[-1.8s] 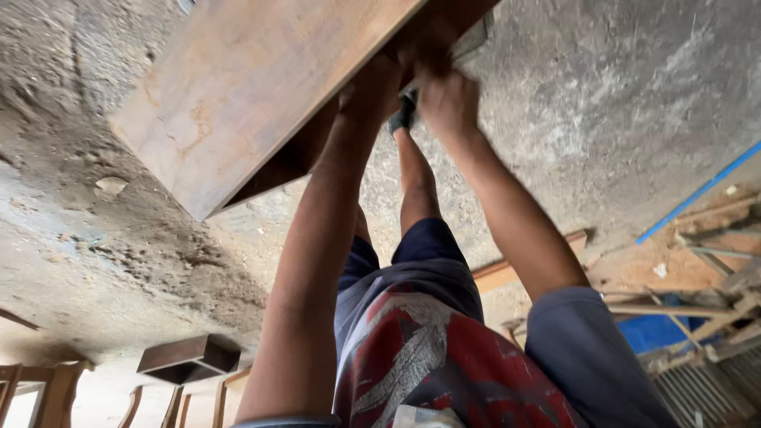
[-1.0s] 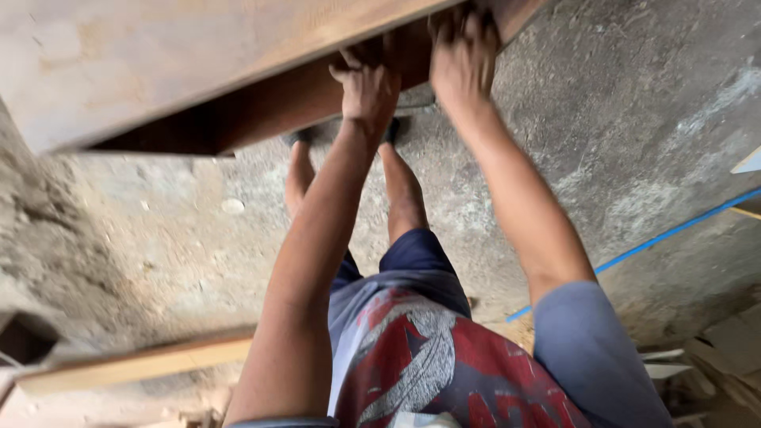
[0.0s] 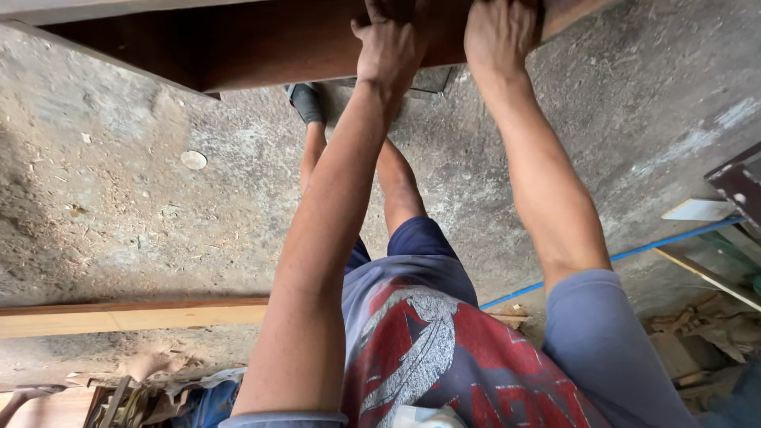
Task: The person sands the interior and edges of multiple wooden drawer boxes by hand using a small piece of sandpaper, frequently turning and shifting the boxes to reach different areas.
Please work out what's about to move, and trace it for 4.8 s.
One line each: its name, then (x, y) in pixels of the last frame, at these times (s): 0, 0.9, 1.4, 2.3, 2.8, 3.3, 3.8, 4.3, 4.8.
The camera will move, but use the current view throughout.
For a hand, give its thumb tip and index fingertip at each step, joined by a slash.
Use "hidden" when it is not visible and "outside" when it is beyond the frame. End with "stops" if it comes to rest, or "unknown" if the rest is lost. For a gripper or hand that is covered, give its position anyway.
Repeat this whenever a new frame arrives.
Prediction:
small piece of sandpaper: hidden hidden (497, 29) (503, 30) (521, 90) (491, 51) (497, 36) (480, 52) (493, 38)
wooden drawer with knob: (291, 24) (298, 28) (294, 15) (282, 13) (298, 12) outside outside outside outside
left hand: (410, 43)/outside (406, 40)/outside (408, 41)/outside (395, 44)/outside (396, 55)/outside (361, 51)/(372, 5) (353, 59)/(375, 2) (363, 59)/outside (355, 61)/(392, 22)
right hand: (492, 14)/(490, 20) (484, 23)/(485, 19) (487, 13)/(490, 10) (500, 48)/(499, 41) (521, 95)/(528, 74) (483, 61)/(476, 45) (508, 57)/(505, 34) (451, 67)/(443, 47) (458, 70)/(467, 44)

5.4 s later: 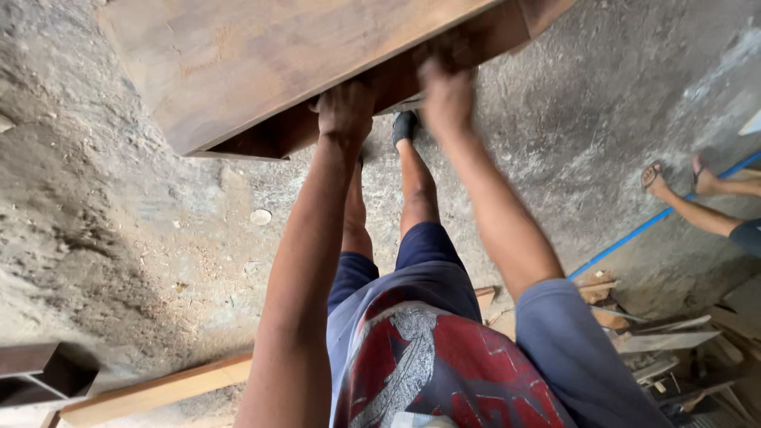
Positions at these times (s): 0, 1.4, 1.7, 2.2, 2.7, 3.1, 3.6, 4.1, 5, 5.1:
small piece of sandpaper: (445, 52) hidden (425, 35) (508, 27) (422, 73) (645, 143) (624, 144) (600, 145) (516, 196) (515, 193)
wooden drawer with knob: (327, 59) (334, 84) (339, 100) (339, 96) (357, 101) (370, 90) outside stops
left hand: (360, 102)/(370, 85) (326, 118)/(327, 104) (322, 118)/(325, 110) (325, 114)/(327, 107) (327, 113)/(325, 103) (311, 89)/(311, 80) (262, 245)/(257, 258) (332, 302)/(317, 283) (474, 200)/(465, 183) (475, 202)/(466, 187)
right hand: (449, 49)/(437, 63) (433, 51)/(427, 52) (406, 76)/(402, 77) (467, 41)/(460, 51) (421, 92)/(409, 78) (632, 150)/(634, 129) (545, 225)/(535, 222) (606, 150)/(590, 141) (524, 245)/(515, 206) (520, 240)/(507, 201)

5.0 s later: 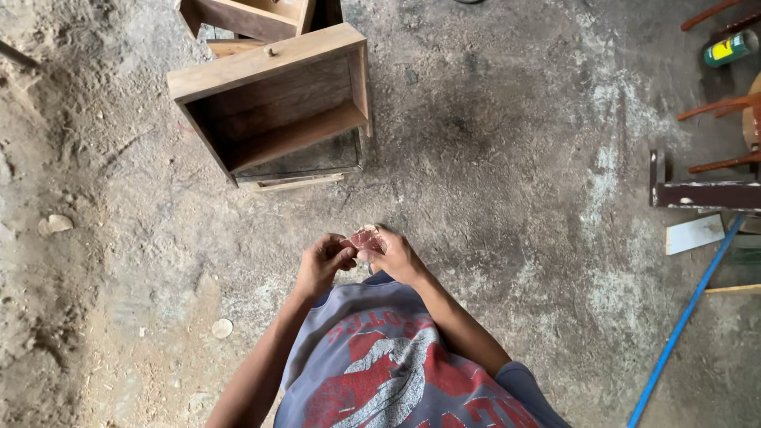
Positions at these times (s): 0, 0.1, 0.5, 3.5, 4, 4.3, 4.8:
small piece of sandpaper: (366, 240) (367, 240) (362, 245) (299, 232) (273, 227) (284, 213) (325, 190)
wooden drawer with knob: (276, 105) (276, 105) (276, 105) hidden hidden (259, 185) (239, 190)
right hand: (359, 253)/(358, 238) (360, 254)/(358, 240) (357, 260)/(355, 240) (294, 244)/(281, 240) (271, 251)/(266, 247) (276, 230)/(268, 225) (316, 207)/(309, 200)

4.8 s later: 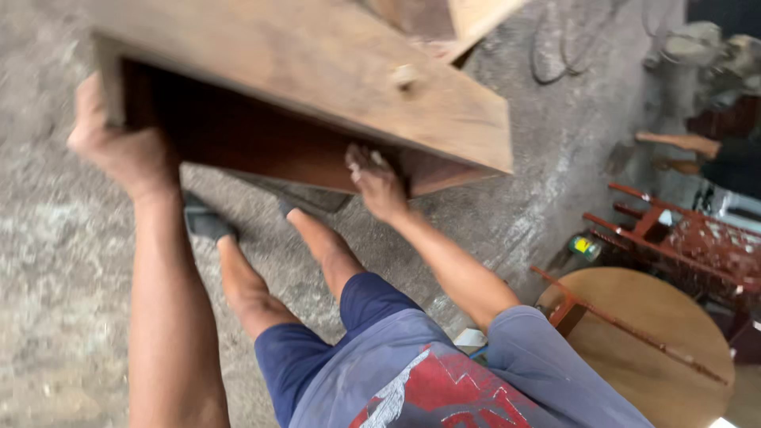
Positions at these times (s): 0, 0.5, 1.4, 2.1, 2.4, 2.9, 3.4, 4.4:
small piece of sandpaper: (369, 158) (367, 155) (381, 158) (302, 144) (220, 134) (260, 129) (327, 132) hidden
wooden drawer with knob: (315, 101) (360, 109) (361, 120) hidden hidden hidden hidden (430, 88)
left hand: (132, 92)/(118, 65) (169, 87)/(159, 71) (171, 115)/(173, 113) unknown
right hand: (342, 168)/(334, 149) (340, 167)/(330, 155) (364, 168)/(355, 156) (295, 171)/(279, 158) (244, 166)/(241, 161) (272, 168)/(269, 162) (312, 149)/(301, 139) (245, 138)/(248, 137)

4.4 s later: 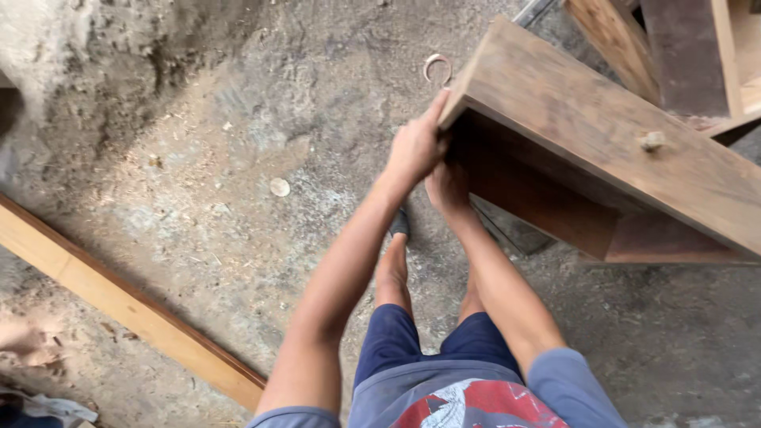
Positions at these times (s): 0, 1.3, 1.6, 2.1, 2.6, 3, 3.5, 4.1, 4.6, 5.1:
small piece of sandpaper: hidden (449, 192) (448, 169) hidden hidden hidden hidden (452, 238) (294, 286) (264, 308)
wooden drawer with knob: (594, 160) (517, 136) (517, 136) (512, 145) (522, 144) (530, 142) (534, 147) (552, 134) stops
left hand: (441, 139)/(442, 90) (439, 189)/(437, 181) (424, 177)/(406, 160) (371, 138)/(372, 107) (375, 137)/(378, 115) (377, 135)/(380, 125) (374, 139)/(376, 134) (408, 203)/(406, 187) (292, 290)/(295, 274) (249, 319)/(235, 308)
right hand: (427, 166)/(430, 168) (450, 188)/(453, 179) (446, 171)/(445, 166) (454, 139)/(443, 131) (439, 124)/(431, 114) (442, 121)/(434, 117) (462, 139)/(452, 133) (450, 239)/(447, 228) (293, 294)/(289, 280) (275, 305)/(267, 288)

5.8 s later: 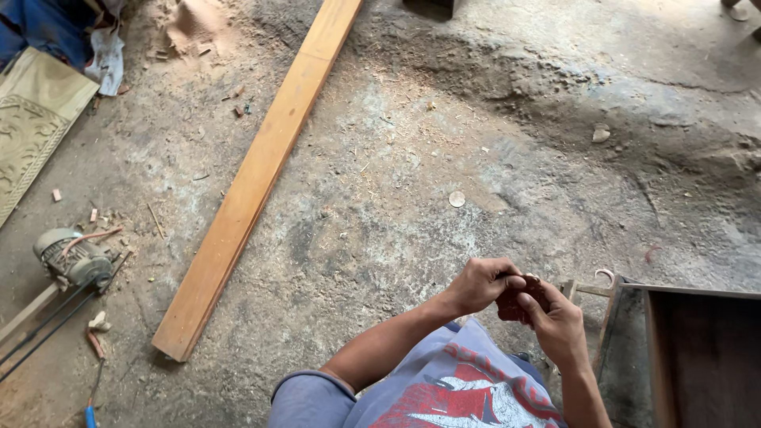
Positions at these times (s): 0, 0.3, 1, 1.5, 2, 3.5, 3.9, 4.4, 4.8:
small piece of sandpaper: (516, 300) (540, 319) (659, 403) outside outside hidden hidden hidden hidden
wooden drawer with knob: (711, 374) (711, 374) (711, 374) (711, 374) (711, 374) (639, 344) (646, 338) (637, 337) (630, 335)
left hand: (520, 283)/(520, 277) (545, 300)/(543, 298) (652, 396)/(659, 385) outside outside (650, 379)/(663, 385) stops
right hand: (522, 297)/(522, 279) (543, 324)/(546, 307) (664, 414)/(658, 395) outside outside (658, 414)/(646, 413) (660, 426)/(649, 425) outside unknown

